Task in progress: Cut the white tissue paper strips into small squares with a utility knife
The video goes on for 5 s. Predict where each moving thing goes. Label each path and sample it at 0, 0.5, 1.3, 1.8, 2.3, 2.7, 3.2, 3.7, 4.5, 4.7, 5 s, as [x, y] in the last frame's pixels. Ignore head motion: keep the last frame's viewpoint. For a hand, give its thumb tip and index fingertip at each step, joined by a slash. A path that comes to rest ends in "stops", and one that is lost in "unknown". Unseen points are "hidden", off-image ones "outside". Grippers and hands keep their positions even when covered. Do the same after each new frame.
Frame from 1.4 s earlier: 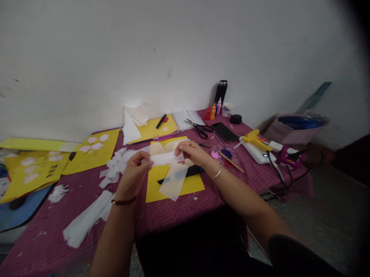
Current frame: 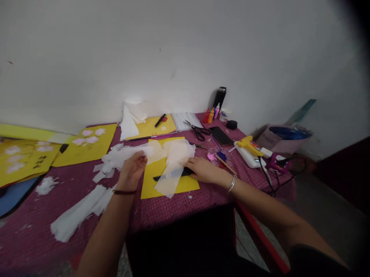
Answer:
blue and black utility knife: [180, 173] [206, 152] [183, 135] [168, 156] [170, 156] stops
white tissue paper strip: [149, 152] [147, 151] [145, 152] [143, 153] [146, 155] [142, 152] stops
white tissue paper piece: [169, 180] [193, 162] [176, 180] stops
left hand: [144, 152]/[140, 151] [141, 149]/[138, 151] [140, 150]/[136, 152] [138, 150]/[133, 154] [141, 151]/[138, 153] [147, 151]/[144, 153] [152, 155]/[146, 158] [160, 159]/[157, 154] [155, 156]/[152, 151] stops
right hand: [192, 175]/[183, 167] [210, 150]/[205, 152] [196, 146]/[193, 135] [172, 160]/[165, 150] [176, 161]/[169, 151] stops

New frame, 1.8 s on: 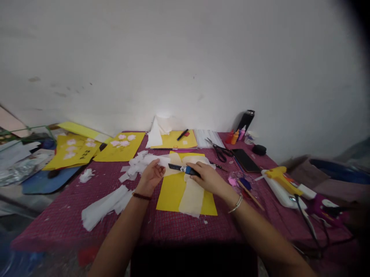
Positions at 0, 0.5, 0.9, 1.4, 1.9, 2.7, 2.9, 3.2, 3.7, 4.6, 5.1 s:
left hand: [161, 159]/[157, 162] [163, 160]/[161, 161] [169, 161]/[166, 163] [173, 166]/[167, 167] [180, 171]/[177, 166] [176, 167]/[173, 163] [175, 168]/[173, 160] [175, 169]/[173, 160] [176, 169]/[174, 160] [178, 172]/[177, 162] unknown

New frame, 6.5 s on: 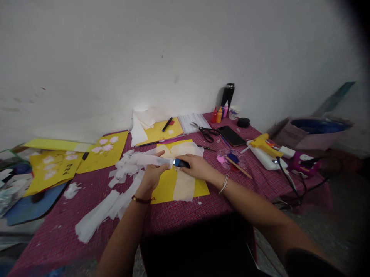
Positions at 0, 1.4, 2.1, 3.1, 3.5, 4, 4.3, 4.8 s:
white tissue paper strip: [154, 160] [158, 160] [159, 159] [160, 158] [159, 159] [164, 160] stops
left hand: [170, 164]/[164, 151] [163, 156]/[169, 158] [165, 162]/[166, 158] [168, 162]/[166, 167] [163, 164]/[160, 170] [171, 167]/[168, 172] [170, 164]/[170, 156] [160, 157]/[160, 155]

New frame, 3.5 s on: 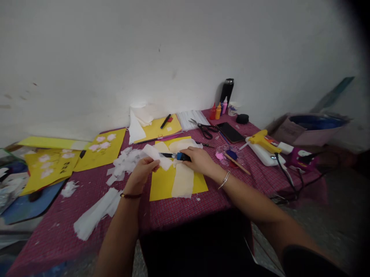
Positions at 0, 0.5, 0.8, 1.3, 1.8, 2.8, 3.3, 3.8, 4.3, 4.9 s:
white tissue paper strip: [157, 156] [162, 157] [161, 157] [162, 156] [161, 157] [164, 158] stops
left hand: [161, 162]/[159, 167] [169, 164]/[166, 169] [168, 161]/[168, 154] [158, 154]/[158, 152] [161, 155]/[160, 152] [159, 155]/[154, 158] [158, 154]/[155, 159] [159, 154]/[157, 159] [161, 154]/[160, 160] [161, 155]/[161, 159]

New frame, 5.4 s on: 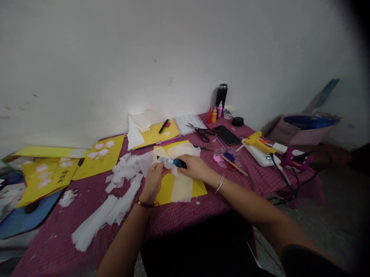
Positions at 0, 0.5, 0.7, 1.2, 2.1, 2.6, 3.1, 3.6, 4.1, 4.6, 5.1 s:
blue and black utility knife: [176, 162] [177, 161] [177, 162] [178, 161] [182, 154] [188, 149] [188, 149] [189, 147] [188, 145] [188, 150] [189, 153]
white tissue paper strip: [164, 162] [165, 165] [165, 165] [165, 165] [163, 164] [88, 170] [96, 217] stops
white tissue paper piece: [182, 187] [182, 187] [182, 187] [182, 187] [182, 187] [182, 187] [182, 187] [182, 187] [180, 179] [170, 160] [170, 161]
left hand: [167, 162]/[166, 165] [160, 160]/[159, 165] [162, 161]/[162, 165] [160, 162]/[160, 167] [161, 163]/[159, 166] [90, 165]/[86, 164] [110, 187]/[105, 183] [181, 179]/[177, 178] [184, 173]/[182, 169] [173, 158]/[169, 154] [160, 158]/[158, 155]
right hand: [180, 168]/[176, 161] [181, 168]/[177, 159] [181, 168]/[176, 159] [182, 168]/[177, 159] [186, 161]/[183, 155] [190, 156]/[188, 149] [190, 156]/[189, 149] [192, 154]/[191, 148] [191, 153]/[189, 146] [182, 158]/[182, 153] [181, 159]/[184, 155]

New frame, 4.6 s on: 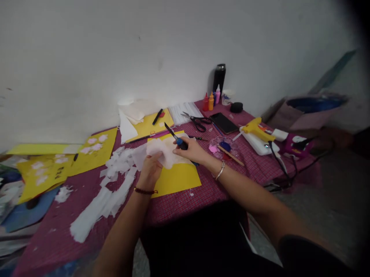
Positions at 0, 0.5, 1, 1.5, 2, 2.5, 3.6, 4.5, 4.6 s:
blue and black utility knife: [180, 142] [181, 146] [180, 147] [188, 138] [189, 139] [185, 144] [178, 148] [175, 149] [175, 148]
white tissue paper piece: [162, 153] [162, 154] [158, 152] [167, 151] [166, 154] [161, 154] [171, 156] [163, 156] [151, 154]
left hand: [164, 151]/[160, 147] [149, 152]/[147, 148] [146, 152]/[145, 149] [155, 156]/[155, 154] [146, 154]/[149, 157] [148, 155]/[142, 148] [177, 167]/[177, 159] [166, 156]/[165, 155] [155, 152]/[154, 152]
right hand: [173, 151]/[174, 146] [173, 152]/[176, 147] [170, 153]/[175, 148] [181, 145]/[183, 141] [183, 148]/[183, 144] [182, 152]/[180, 149] [168, 153]/[175, 150] [169, 153]/[172, 149] [171, 153]/[172, 148]

